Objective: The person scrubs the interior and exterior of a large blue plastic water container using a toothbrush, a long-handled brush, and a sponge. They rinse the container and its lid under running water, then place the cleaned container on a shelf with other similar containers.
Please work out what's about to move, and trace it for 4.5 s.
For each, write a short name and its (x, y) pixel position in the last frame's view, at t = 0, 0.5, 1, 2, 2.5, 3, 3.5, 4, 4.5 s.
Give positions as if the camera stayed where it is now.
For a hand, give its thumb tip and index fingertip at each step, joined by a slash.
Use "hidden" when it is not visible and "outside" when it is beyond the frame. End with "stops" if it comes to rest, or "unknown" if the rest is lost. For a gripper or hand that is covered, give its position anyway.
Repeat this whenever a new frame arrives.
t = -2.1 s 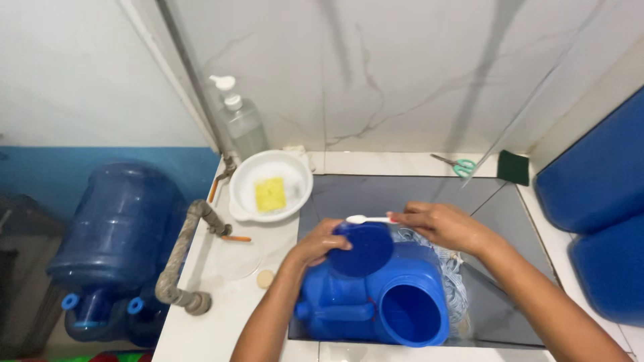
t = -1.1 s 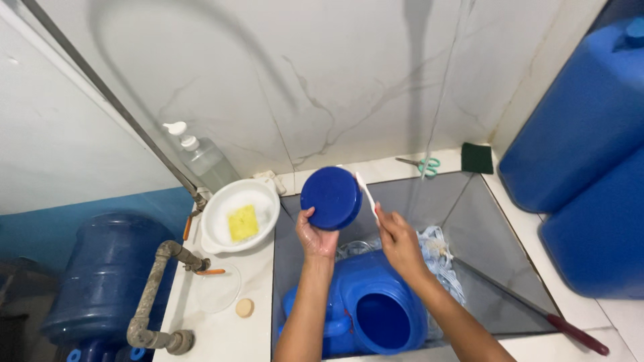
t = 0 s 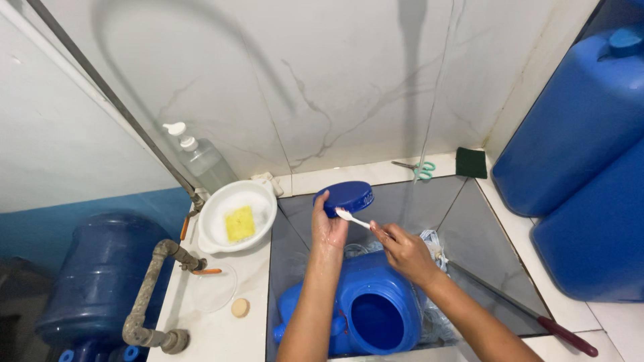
round blue plastic lid: (344, 198) (351, 204) (343, 212) (329, 212) (345, 226) (327, 238) (314, 259) (295, 257) (294, 262)
red and white toothbrush: (366, 225) (372, 225) (378, 237) (358, 240) (359, 232) (352, 230) (341, 236) (339, 182) (341, 165)
yellow sponge: (240, 223) (240, 223) (240, 223) (240, 223) (240, 223) (240, 223) (240, 223) (240, 223) (239, 210)
left hand: (325, 193)/(328, 189) (305, 198)/(345, 185) (297, 200)/(341, 188) (299, 211)/(336, 196) (323, 218)/(348, 210) (314, 260)/(323, 244) (291, 275)/(306, 250) (281, 270)/(283, 246) (289, 257)/(288, 239)
right hand: (392, 241)/(376, 222) (399, 249)/(380, 226) (395, 258)/(380, 234) (377, 262)/(364, 237) (381, 255)/(365, 231) (379, 252)/(356, 230) (373, 244)/(345, 232) (356, 192)/(344, 183) (237, 226)/(232, 203)

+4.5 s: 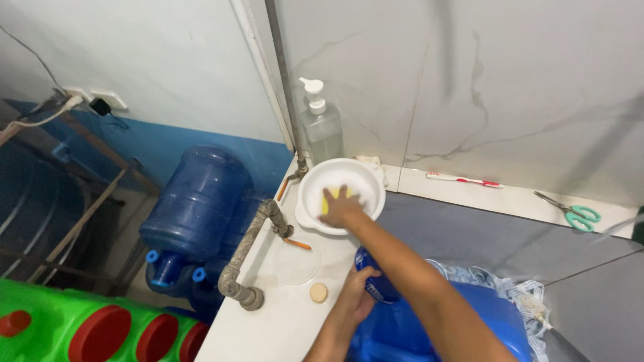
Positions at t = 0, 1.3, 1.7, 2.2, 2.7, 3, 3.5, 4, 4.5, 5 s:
round blue plastic lid: (375, 277) (438, 252) (423, 263) (308, 270) (291, 283) stops
yellow sponge: (333, 199) (480, 252) (438, 259) (436, 349) (521, 240) (517, 250) (465, 256) (429, 260) (470, 266) (461, 251)
large blue water container: (453, 327) (453, 327) (453, 327) (438, 341) (475, 309) (468, 305) (455, 300) (424, 301) stops
left hand: (377, 273)/(377, 250) (427, 228)/(445, 239) (419, 239)/(446, 247) (346, 291)/(333, 254) (452, 305)/(443, 286) (448, 287)/(432, 263) (432, 273)/(413, 271) (374, 270)/(360, 276) (374, 265)/(359, 272) (372, 264)/(357, 271)
right hand: (323, 212)/(324, 187) (463, 244)/(463, 245) (440, 270)/(439, 261) (448, 352)/(437, 341) (520, 245)/(510, 237) (495, 252)/(509, 242) (427, 301)/(424, 291) (426, 276)/(424, 265) (457, 273)/(449, 266) (446, 255)/(445, 252)

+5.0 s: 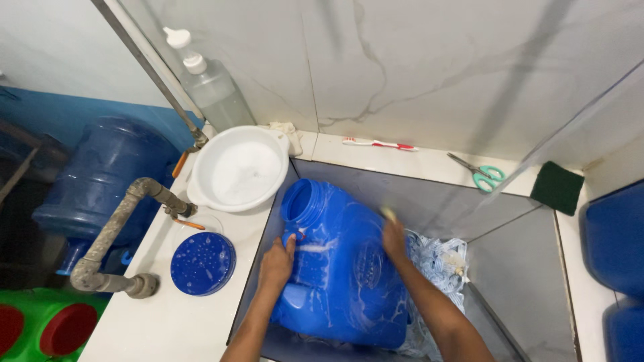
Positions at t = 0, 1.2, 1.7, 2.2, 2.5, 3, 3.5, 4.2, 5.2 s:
yellow sponge: (388, 214) (373, 190) (406, 196) (441, 245) (380, 210) (372, 232) (399, 267) (459, 228) (439, 208)
large blue water container: (342, 266) (371, 278) (373, 285) (364, 273) (362, 273) (365, 273) (381, 272) (410, 283) (407, 286)
left hand: (292, 235)/(281, 242) (345, 240)/(336, 220) (356, 255)/(346, 231) (334, 228)/(326, 211) (329, 224)/(318, 211) (343, 222)/(329, 208) (378, 211)/(363, 183) (427, 257)/(417, 248) (409, 262)/(407, 248)
right hand: (378, 218)/(378, 215) (375, 214)/(382, 199) (399, 189)/(399, 196) (434, 238)/(436, 242) (386, 231)/(394, 218) (376, 264)/(380, 239) (403, 290)/(410, 255) (452, 248)/(470, 228) (419, 190)/(423, 195)

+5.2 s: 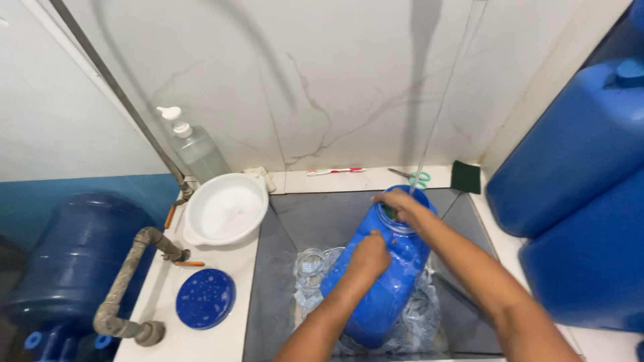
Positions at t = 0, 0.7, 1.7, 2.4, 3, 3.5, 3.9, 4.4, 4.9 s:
yellow sponge: (389, 210) (384, 195) (225, 219) stops
large blue water container: (380, 269) (375, 262) (370, 264) (379, 271) (402, 258) (399, 252) (383, 257) (376, 267) (393, 266)
left hand: (377, 247)/(373, 238) (381, 237)/(372, 232) (369, 234)/(353, 233) (385, 256)/(371, 242) (432, 228)/(431, 210) (404, 209)/(405, 204) (384, 224)/(368, 221) (366, 252)/(348, 247) (408, 233)/(393, 221)
right hand: (372, 196)/(376, 200) (378, 190)/(376, 188) (407, 189)/(399, 193) (406, 191)/(399, 196) (410, 186)/(397, 186) (407, 194)/(402, 197) (407, 191)/(402, 196) (401, 182)/(397, 192) (400, 195)/(396, 195)

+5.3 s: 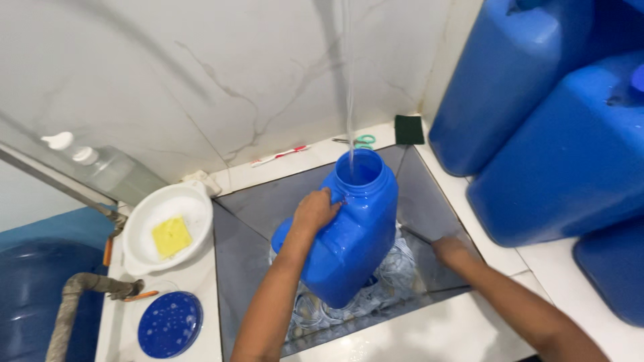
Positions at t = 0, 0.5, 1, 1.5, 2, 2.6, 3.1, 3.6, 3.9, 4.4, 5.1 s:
large blue water container: (342, 231) (343, 233) (342, 237) (363, 257) (362, 260) (351, 255) (345, 253) (342, 253) (338, 253) (340, 252) (339, 248)
long-handled brush with red grip: (443, 249) (526, 231) (536, 186) (470, 239) (433, 278) (413, 266) (405, 268) (387, 259) (389, 254) (388, 266) (399, 256)
left hand: (339, 205)/(325, 200) (338, 204)/(325, 197) (339, 202)/(328, 193) (368, 246)/(362, 230) (359, 258)/(360, 246) (338, 255)/(337, 243) (333, 252)/(331, 241) (331, 251)/(329, 240) (323, 251)/(321, 239) (326, 251)/(325, 239) (330, 244)/(325, 234)
right hand: (438, 252)/(438, 247) (501, 225)/(496, 210) (623, 241)/(627, 217) (494, 227)/(480, 218) (491, 262)/(485, 284) (425, 268)/(434, 282) (408, 301)/(425, 307) (408, 277)/(420, 286) (411, 260)/(420, 275) (409, 275)/(421, 286) (422, 260)/(426, 272)

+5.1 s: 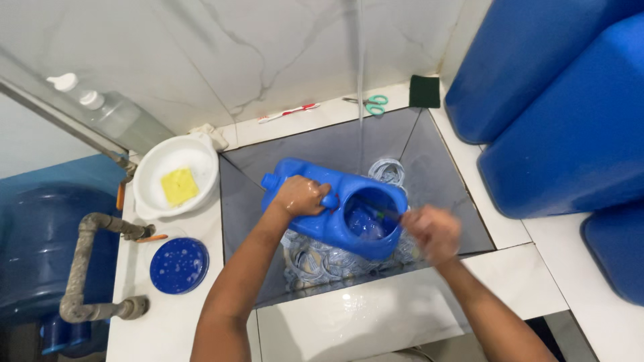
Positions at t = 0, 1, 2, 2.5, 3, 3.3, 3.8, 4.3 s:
large blue water container: (335, 208) (342, 208) (334, 207) (356, 200) (336, 197) (298, 174) (267, 175) (288, 177)
long-handled brush with red grip: (392, 215) (636, 167) (439, 225) stops
left hand: (326, 204)/(322, 194) (344, 170)/(333, 169) (326, 168)/(310, 165) (370, 164)/(355, 152) (272, 211)/(277, 208) (238, 228)/(259, 225) (171, 256)/(195, 243) (184, 253)/(206, 245)
right hand: (415, 220)/(418, 233) outside (353, 115)/(349, 126) (356, 136)/(355, 125) (332, 173)/(331, 139) (306, 87)/(317, 44) (324, 54)/(342, 37) (319, 61)/(341, 58)

